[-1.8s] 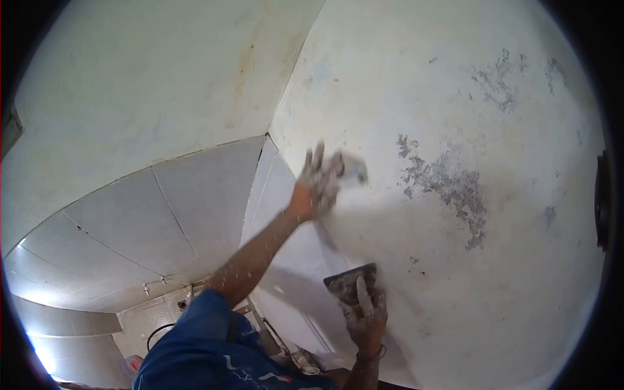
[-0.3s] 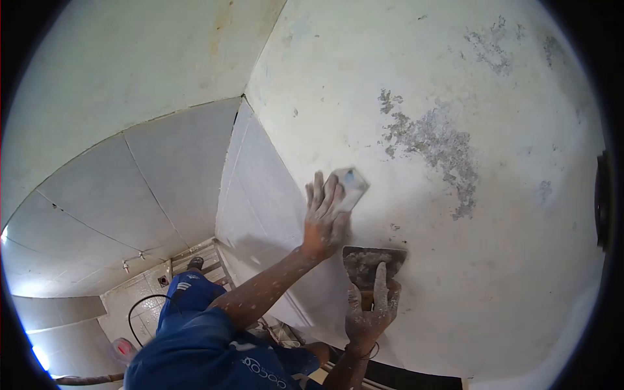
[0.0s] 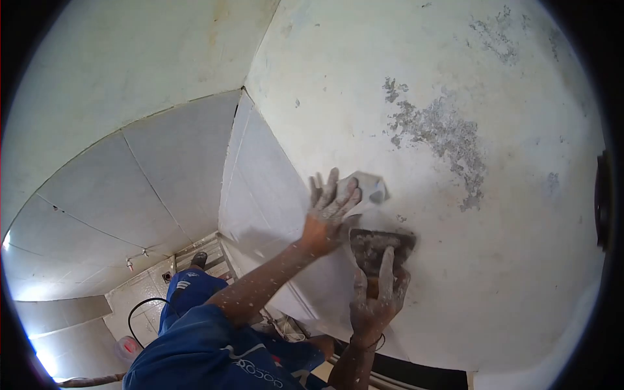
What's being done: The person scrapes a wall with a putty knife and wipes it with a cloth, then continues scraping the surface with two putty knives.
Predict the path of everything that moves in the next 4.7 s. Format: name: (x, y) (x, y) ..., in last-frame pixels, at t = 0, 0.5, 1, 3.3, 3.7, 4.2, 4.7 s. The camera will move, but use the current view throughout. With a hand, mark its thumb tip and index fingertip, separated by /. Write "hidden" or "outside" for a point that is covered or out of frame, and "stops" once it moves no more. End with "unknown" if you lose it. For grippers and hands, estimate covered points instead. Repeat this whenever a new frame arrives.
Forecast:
putty knife with yellow handle: (377, 260) (354, 191) (358, 184) (342, 267) (344, 290) (347, 289) (336, 295)
folded gray sandpaper sheet: (362, 192) (304, 159) (297, 157) (283, 153) (310, 198) (319, 211) (286, 246)
left hand: (353, 200)/(355, 170) (304, 167)/(302, 157) (301, 170)/(295, 151) (291, 163)/(283, 153) (304, 200)/(304, 185) (320, 224)/(319, 204) (278, 250)/(281, 246)
right hand: (360, 271)/(389, 247) (363, 226)/(362, 188) (358, 223)/(362, 200) (330, 281)/(345, 246) (332, 301)/(349, 269) (329, 296)/(357, 272) (333, 290)/(332, 287)

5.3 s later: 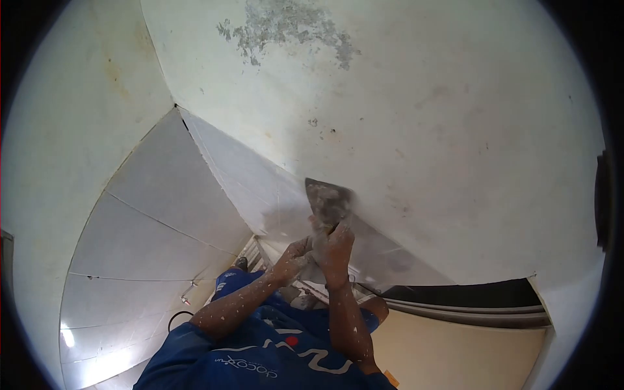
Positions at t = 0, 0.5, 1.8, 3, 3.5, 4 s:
putty knife with yellow handle: (328, 214) (307, 183) (291, 172) (273, 171) (282, 171) (282, 175)
folded gray sandpaper sheet: (305, 265) (297, 256) (295, 250) (238, 211) (41, 311) (33, 307)
left hand: (318, 254)/(324, 244) (311, 239)/(315, 231) (290, 220)/(307, 225) (237, 202)/(233, 189) unknown
right hand: (319, 215)/(326, 218) (301, 194)/(312, 202) (284, 176)/(292, 191) (268, 175)/(275, 187) (274, 172)/(280, 182) (273, 179)/(286, 176)

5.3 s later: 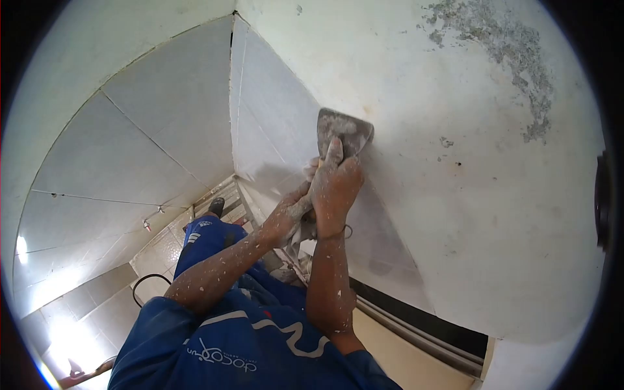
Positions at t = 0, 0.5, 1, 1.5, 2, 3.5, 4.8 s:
putty knife with yellow handle: (339, 146) (334, 155) (294, 187) (306, 176) (230, 80) (343, 213) (303, 198)
folded gray sandpaper sheet: (302, 224) (300, 228) (286, 235) (307, 242) (361, 216) (415, 171) (402, 38)
left hand: (314, 181)/(327, 181) (306, 193)/(318, 195) (310, 209)/(311, 206) (321, 197)/(325, 195) (237, 74)/(243, 75) (345, 215)/(342, 208) (315, 204)/(317, 203)
right hand: (331, 139)/(329, 152) (328, 159)/(329, 159) (314, 200)/(311, 187) (307, 242)/(314, 229) (355, 220)/(365, 211) (410, 179)/(426, 161) (422, 82)/(420, 43)

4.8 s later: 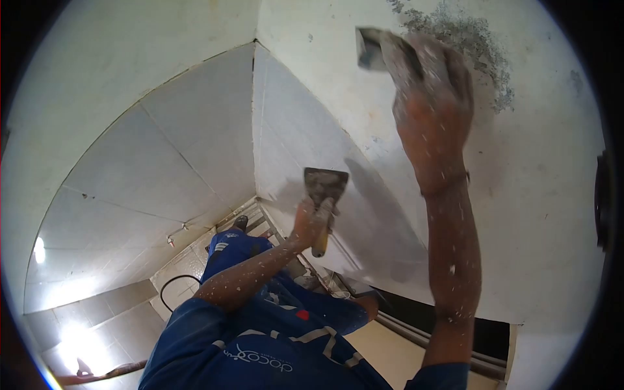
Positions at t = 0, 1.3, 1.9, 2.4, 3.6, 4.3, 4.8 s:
putty knife with yellow handle: (324, 198) (325, 143) (352, 137) (342, 150) (324, 118) (321, 120) (323, 134)
folded gray sandpaper sheet: (382, 53) (414, 111) (403, 117) (396, 101) (345, 53) (336, 46) (337, 47)
left hand: (334, 203)/(336, 202) (333, 138)/(330, 146) (345, 126)/(362, 143) (335, 121)/(347, 142) (330, 107)/(330, 120) (332, 112)/(324, 117) (332, 117)/(330, 133)
right hand: (402, 82)/(394, 54) (438, 121)/(424, 96) (427, 122)/(414, 107) (418, 113)/(412, 97) (369, 58)/(363, 43) (359, 52)/(358, 38) (358, 49)/(358, 39)

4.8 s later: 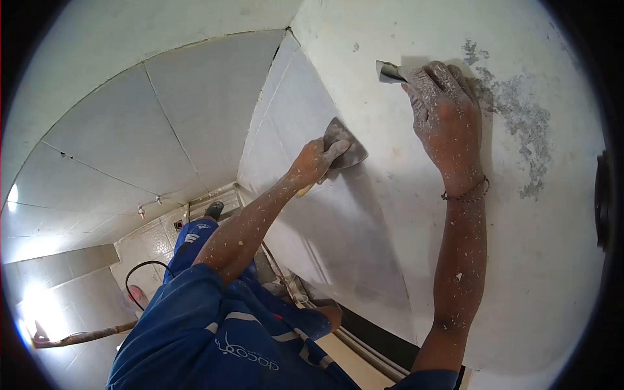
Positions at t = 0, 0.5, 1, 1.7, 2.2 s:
putty knife with yellow handle: (335, 152) (345, 147) (338, 140) (336, 118) (323, 95)
left hand: (351, 138)/(341, 152) (354, 139)/(343, 161) (353, 126)/(344, 149) (340, 95)/(338, 124) (323, 69)/(322, 97)

